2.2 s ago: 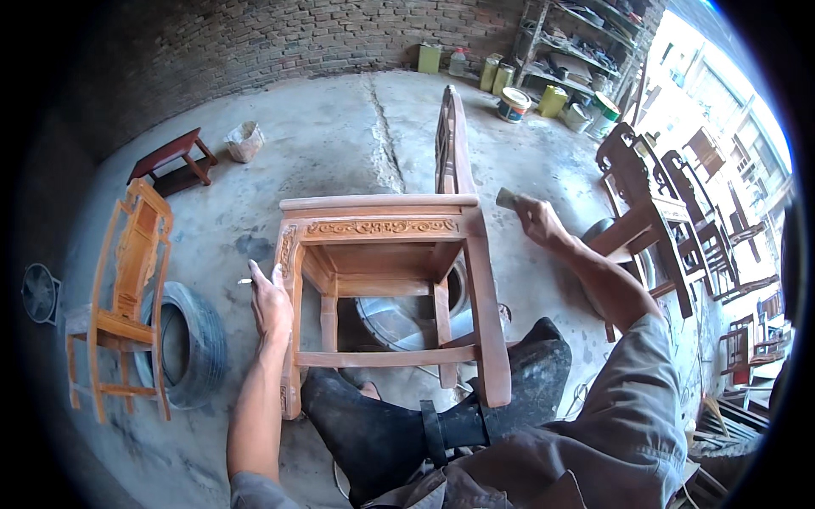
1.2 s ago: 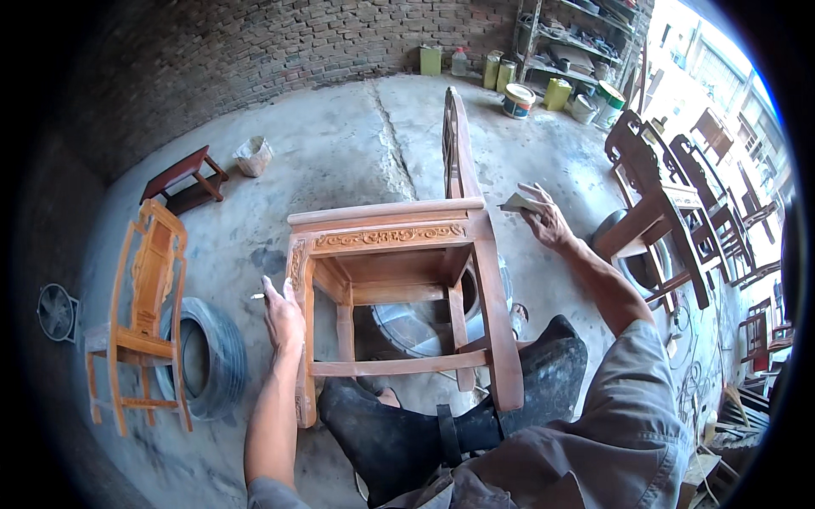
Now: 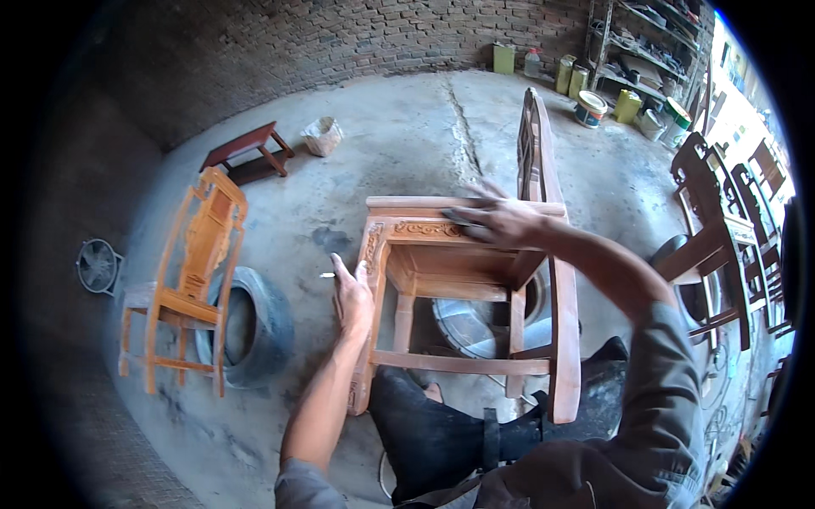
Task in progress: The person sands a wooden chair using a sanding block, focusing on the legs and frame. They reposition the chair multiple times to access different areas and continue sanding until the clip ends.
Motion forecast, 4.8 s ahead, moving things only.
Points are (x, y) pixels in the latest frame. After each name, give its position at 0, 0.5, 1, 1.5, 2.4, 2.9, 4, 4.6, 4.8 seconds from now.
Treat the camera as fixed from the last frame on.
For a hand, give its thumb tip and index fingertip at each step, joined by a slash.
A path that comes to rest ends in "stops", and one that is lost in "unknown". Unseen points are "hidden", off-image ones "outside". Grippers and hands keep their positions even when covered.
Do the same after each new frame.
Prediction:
folded sandpaper pad: (458, 216) (369, 216) (385, 221) (375, 216) (593, 214) (404, 202) (553, 248) (553, 256) (555, 227)
right hand: (473, 240)/(450, 213) (389, 233)/(370, 220) (413, 238)/(392, 226) (409, 227)/(379, 224) (586, 232)/(571, 213) (422, 222)/(405, 195) (554, 257)/(543, 243) (554, 265)/(543, 243) (556, 257)/(544, 238)

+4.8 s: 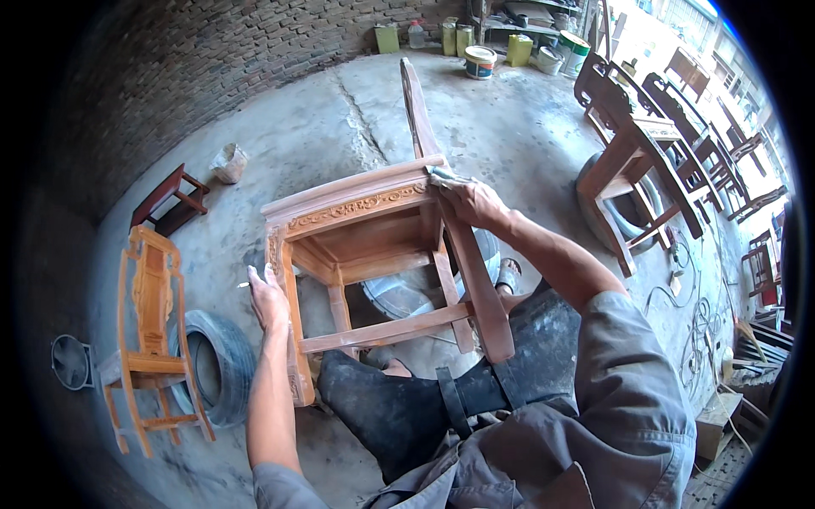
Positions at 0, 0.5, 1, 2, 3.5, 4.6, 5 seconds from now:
folded sandpaper pad: (444, 177) (465, 240) (505, 347) (475, 300) (410, 182) (276, 225) (355, 197)
right hand: (454, 205)/(438, 191) (482, 262)/(462, 247) (518, 361)/(490, 341) (494, 322)/(468, 299) (423, 203)/(406, 188) (289, 241)/(275, 227) (364, 223)/(348, 202)

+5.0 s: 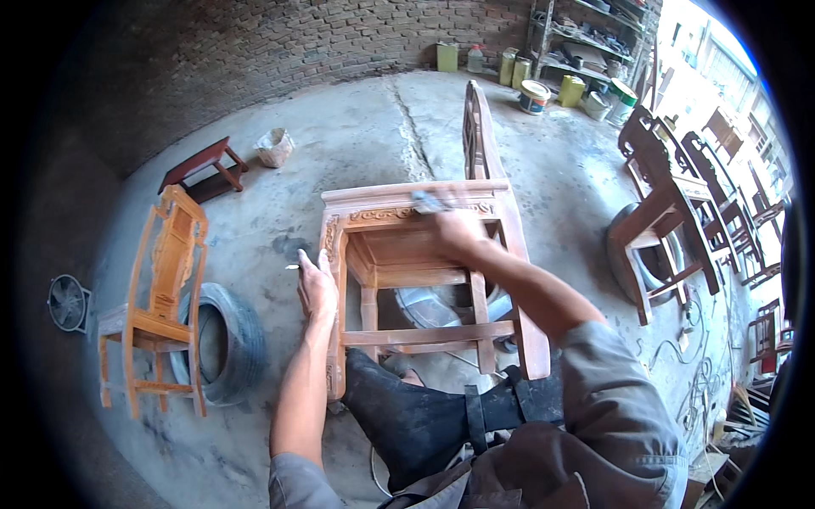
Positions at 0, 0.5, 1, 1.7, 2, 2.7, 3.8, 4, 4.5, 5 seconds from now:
folded sandpaper pad: (429, 201) (506, 208) (401, 216) (362, 212) (498, 210) (533, 205) (488, 207) (503, 203) (472, 212) (453, 198)
cigarette in a green holder: (293, 267) (300, 259) (303, 259) (310, 254) (303, 260) stops
right hand: (432, 228)/(421, 204) (496, 235)/(492, 206) (408, 238)/(401, 214) (359, 240)/(352, 216) (487, 237)/(477, 209) (543, 215)/(526, 202) (509, 214)/(489, 204) (507, 220)/(484, 207) (497, 222)/(475, 212) (467, 222)/(443, 203)

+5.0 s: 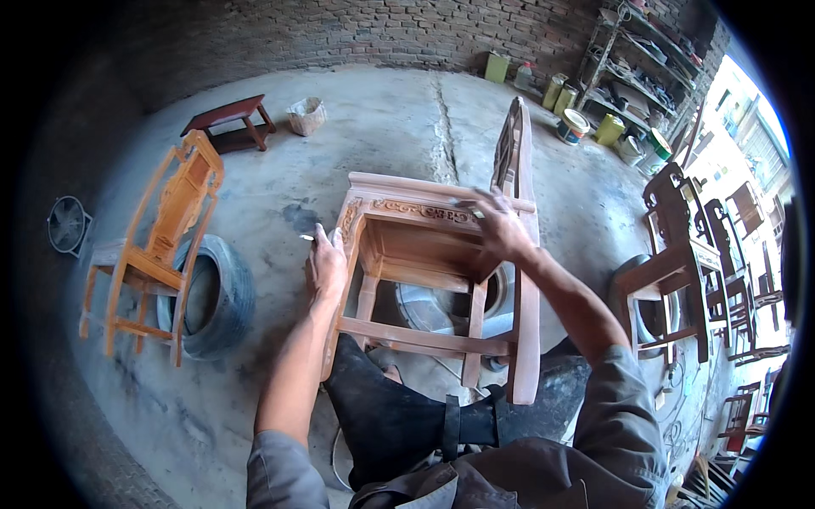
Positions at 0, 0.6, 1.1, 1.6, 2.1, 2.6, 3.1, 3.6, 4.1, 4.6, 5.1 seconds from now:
folded sandpaper pad: (469, 207) (406, 211) (379, 198) (363, 207) (360, 213) (357, 197) (352, 209) (335, 290) (335, 307) (331, 363) (323, 353)
cigarette in a green holder: (307, 238) (306, 240) (313, 236) (309, 240) (310, 240) (311, 240) (311, 239) (248, 354) (317, 442) outside outside
left hand: (337, 230)/(318, 223) (339, 233)/(316, 225) (344, 231)/(320, 222) (339, 231)/(319, 225) (340, 233)/(320, 228) (340, 232)/(320, 227) (341, 229)/(322, 224) (266, 341)/(262, 327) (290, 466)/(292, 426) outside outside
right hand: (477, 233)/(458, 210) (434, 233)/(408, 206) (397, 221)/(380, 196) (370, 224)/(368, 196) (367, 228)/(364, 198) (367, 215)/(352, 195) (363, 226)/(349, 207) (361, 314)/(332, 297) (353, 346)/(322, 323) (348, 383)/(315, 371) (351, 354)/(318, 341)

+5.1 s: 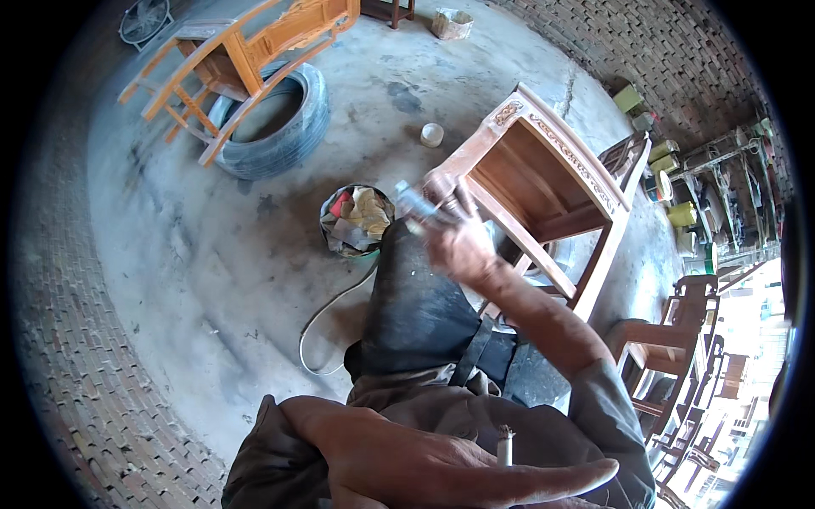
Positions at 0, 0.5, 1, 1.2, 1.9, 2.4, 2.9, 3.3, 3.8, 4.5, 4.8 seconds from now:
unfinished carved wooden chair: (537, 182) (537, 182) (537, 182) (537, 182) (526, 181) stops
folded sandpaper pad: (416, 204) (426, 188) (435, 267) (416, 251) (408, 227) (409, 217) (425, 192) (433, 200) (476, 148) (484, 139) (491, 138)
cigarette in a green holder: (506, 452) (546, 407) stops
left hand: outside/(599, 487) (400, 293)/(424, 273) (425, 274)/(442, 280) (401, 253)/(420, 250) (394, 240)/(423, 198) (396, 229)/(421, 199) (411, 218)/(430, 186) (427, 212)/(440, 182) (467, 168)/(473, 146) (475, 159)/(486, 134) (484, 154)/(495, 130)
right hand: (441, 220)/(423, 189) (431, 226)/(417, 191) (460, 261)/(448, 281) (534, 224)/(531, 225) (594, 206)/(606, 198) stops

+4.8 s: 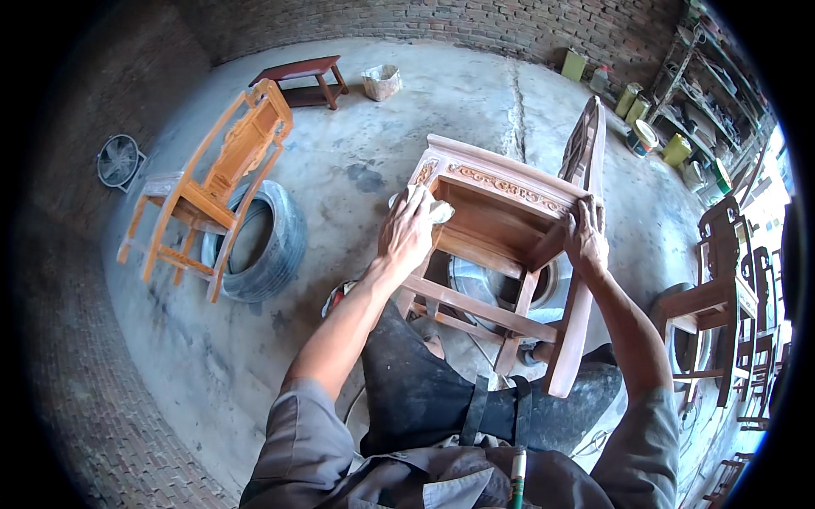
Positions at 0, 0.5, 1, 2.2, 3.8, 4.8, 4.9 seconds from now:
folded sandpaper pad: (427, 207) (433, 213) (414, 209) (409, 203) (419, 183) stops
left hand: (426, 227)/(427, 198) (428, 214)/(434, 191) (410, 228)/(410, 199) (397, 215)/(411, 193) (416, 196)/(419, 172) (412, 181)/(414, 164) (404, 190)/(405, 176)

